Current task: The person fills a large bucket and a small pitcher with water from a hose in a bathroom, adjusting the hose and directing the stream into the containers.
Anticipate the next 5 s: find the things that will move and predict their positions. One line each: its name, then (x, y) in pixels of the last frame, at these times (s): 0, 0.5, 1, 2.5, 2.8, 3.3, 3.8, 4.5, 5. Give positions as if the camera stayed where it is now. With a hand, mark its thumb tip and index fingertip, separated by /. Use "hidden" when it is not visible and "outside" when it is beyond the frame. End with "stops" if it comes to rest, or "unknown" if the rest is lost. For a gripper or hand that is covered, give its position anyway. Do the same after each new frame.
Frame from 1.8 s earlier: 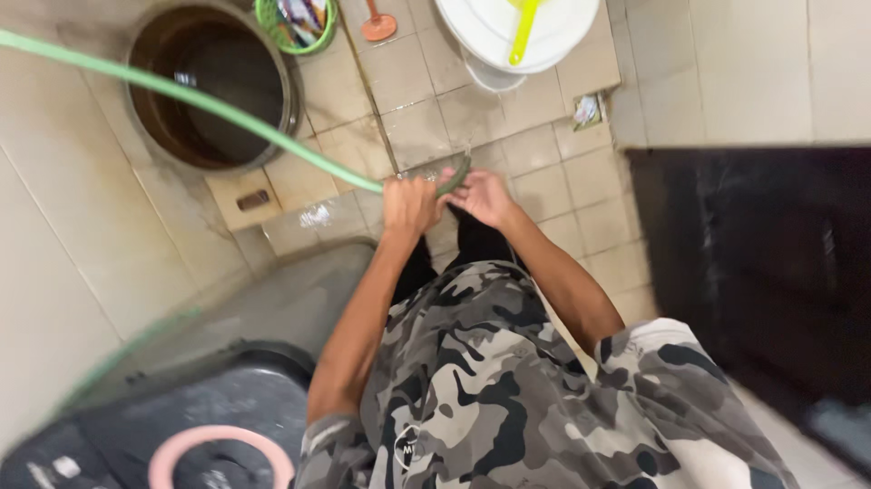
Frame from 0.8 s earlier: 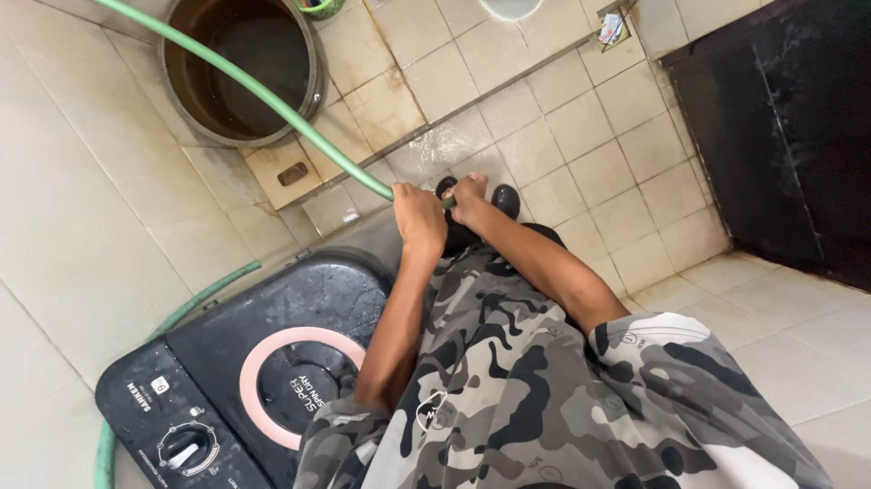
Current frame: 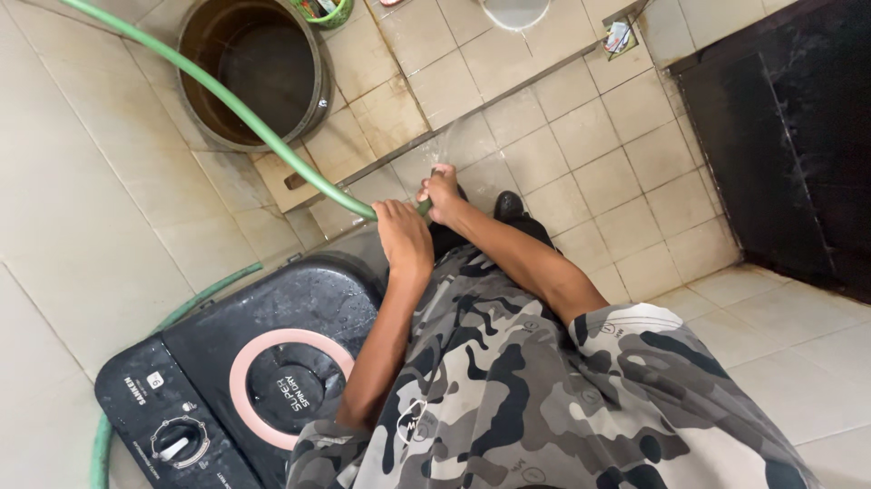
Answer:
green water hose: (259, 129) (246, 98) (256, 90) (348, 115) (362, 124) (372, 127) (386, 102) outside outside
left hand: (412, 220)/(398, 212) (428, 206)/(415, 197) (443, 194)/(428, 185) (454, 159)/(450, 162) (457, 156)/(451, 157) (464, 159)/(454, 158) (452, 147)/(448, 151) (376, 47)/(359, 34) outside
right hand: (434, 174)/(435, 166) (468, 144)/(466, 141) (495, 120)/(491, 117) (455, 166)/(452, 169) (465, 170)/(459, 170) (466, 173)/(460, 173) (445, 163)/(445, 175) (401, 74)/(403, 100) (310, 3)/(328, 2)

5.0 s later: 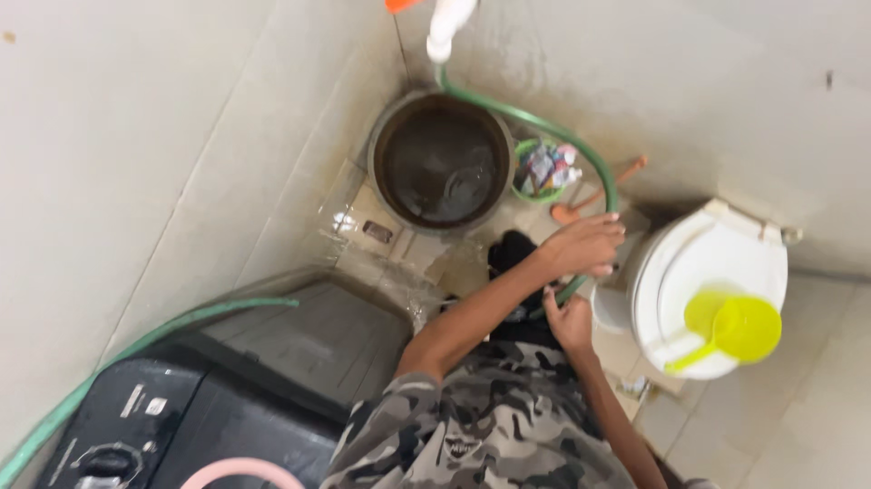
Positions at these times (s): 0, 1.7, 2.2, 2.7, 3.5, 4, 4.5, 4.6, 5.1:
green water hose: (565, 136) (476, 189) stops
orange tap handle: (400, 5) hidden (437, 37) hidden hidden hidden hidden hidden hidden
right hand: (547, 287)/(554, 293) (568, 250)/(572, 243) (602, 347)/(603, 353) (646, 336)/(639, 339) (621, 384)/(617, 376) outside/(588, 485) (558, 481)/(558, 462) (574, 480)/(573, 462) (592, 462)/(589, 448)

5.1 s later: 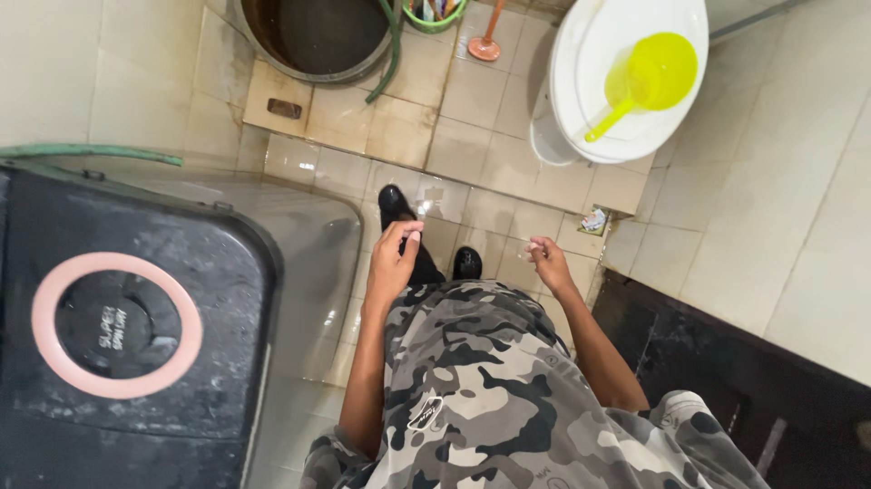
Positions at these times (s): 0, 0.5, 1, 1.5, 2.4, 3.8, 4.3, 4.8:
yellow plastic water dipper: (652, 75) (652, 75) (652, 75) (657, 75) (582, 165) (511, 131) (517, 141) (478, 195)
left hand: (415, 234)/(419, 226) (374, 149)/(377, 139) (521, 156)/(521, 148) (550, 170)/(544, 163) (525, 192)/(519, 187) (509, 150)/(514, 172) (513, 191)/(503, 194) (493, 222)/(479, 234)
right hand: (531, 245)/(528, 236) (477, 178)/(475, 169) (605, 149)/(604, 148) (644, 93)/(622, 105) (578, 203)/(570, 218) (509, 157)/(499, 166) (509, 190)/(500, 189) (474, 227)/(472, 233)

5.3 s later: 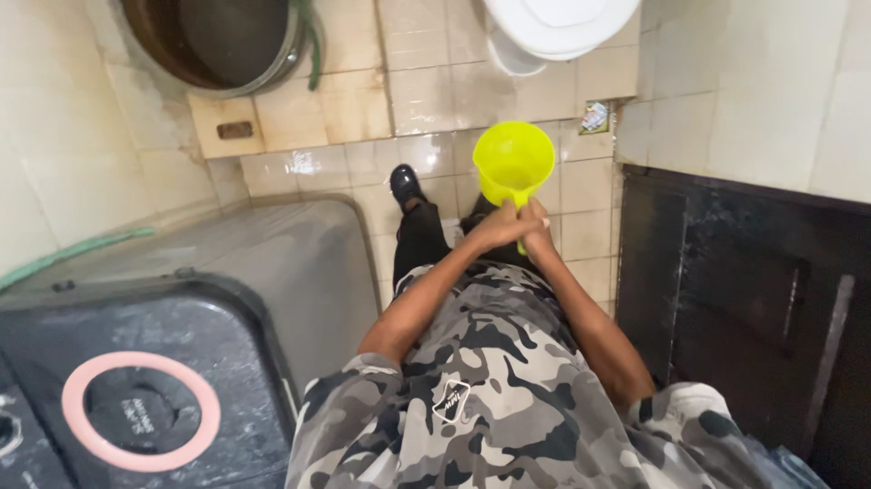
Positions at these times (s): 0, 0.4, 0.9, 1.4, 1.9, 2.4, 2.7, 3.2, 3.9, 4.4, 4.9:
yellow plastic water dipper: (514, 162) (604, 216) (693, 128) (638, 214) (634, 176) (609, 191) (577, 166) (546, 155) (488, 124) (479, 153) (478, 108)
left hand: (541, 223)/(520, 215) (620, 248)/(596, 256) (688, 175)/(658, 175) (641, 261)/(618, 243) (629, 215)/(609, 204) (603, 239)/(585, 220) (563, 202)/(555, 196) (546, 201)/(531, 186) (482, 140)/(482, 148) (487, 177)/(477, 173) (487, 133)/(478, 131)
right hand: (524, 205)/(517, 211) (583, 239)/(578, 242) (656, 158)/(650, 162) (610, 241)/(608, 235) (599, 203)/(602, 194) (584, 224)/(585, 214) (544, 195)/(551, 184) (529, 192)/(528, 186) (469, 149)/(465, 147) (471, 184)/(467, 184) (467, 141)/(462, 138)

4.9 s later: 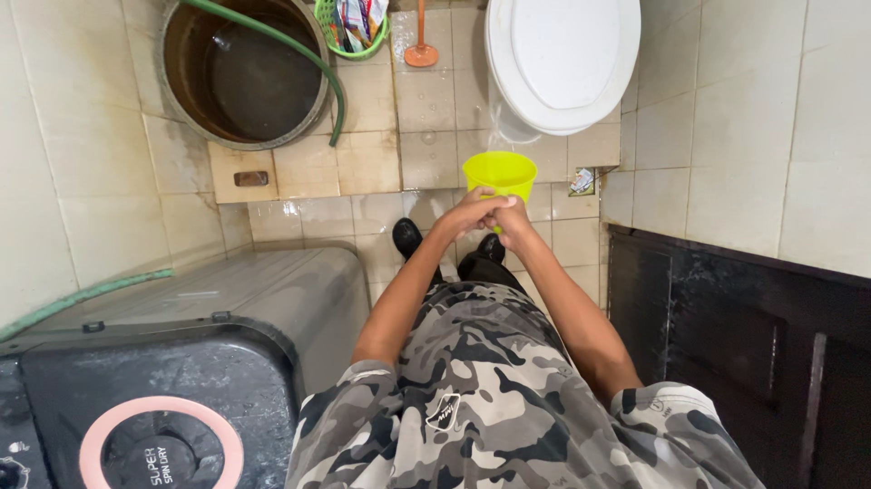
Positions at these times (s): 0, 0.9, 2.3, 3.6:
yellow plastic water dipper: (499, 178) (488, 182) (491, 169) (108, 307)
left hand: (510, 200)/(498, 197) (503, 199)/(491, 211) (503, 211)/(492, 207) (239, 345)/(244, 326)
right hand: (488, 206)/(484, 203) (479, 201)/(473, 204) (484, 212)/(482, 209) (235, 343)/(213, 318)

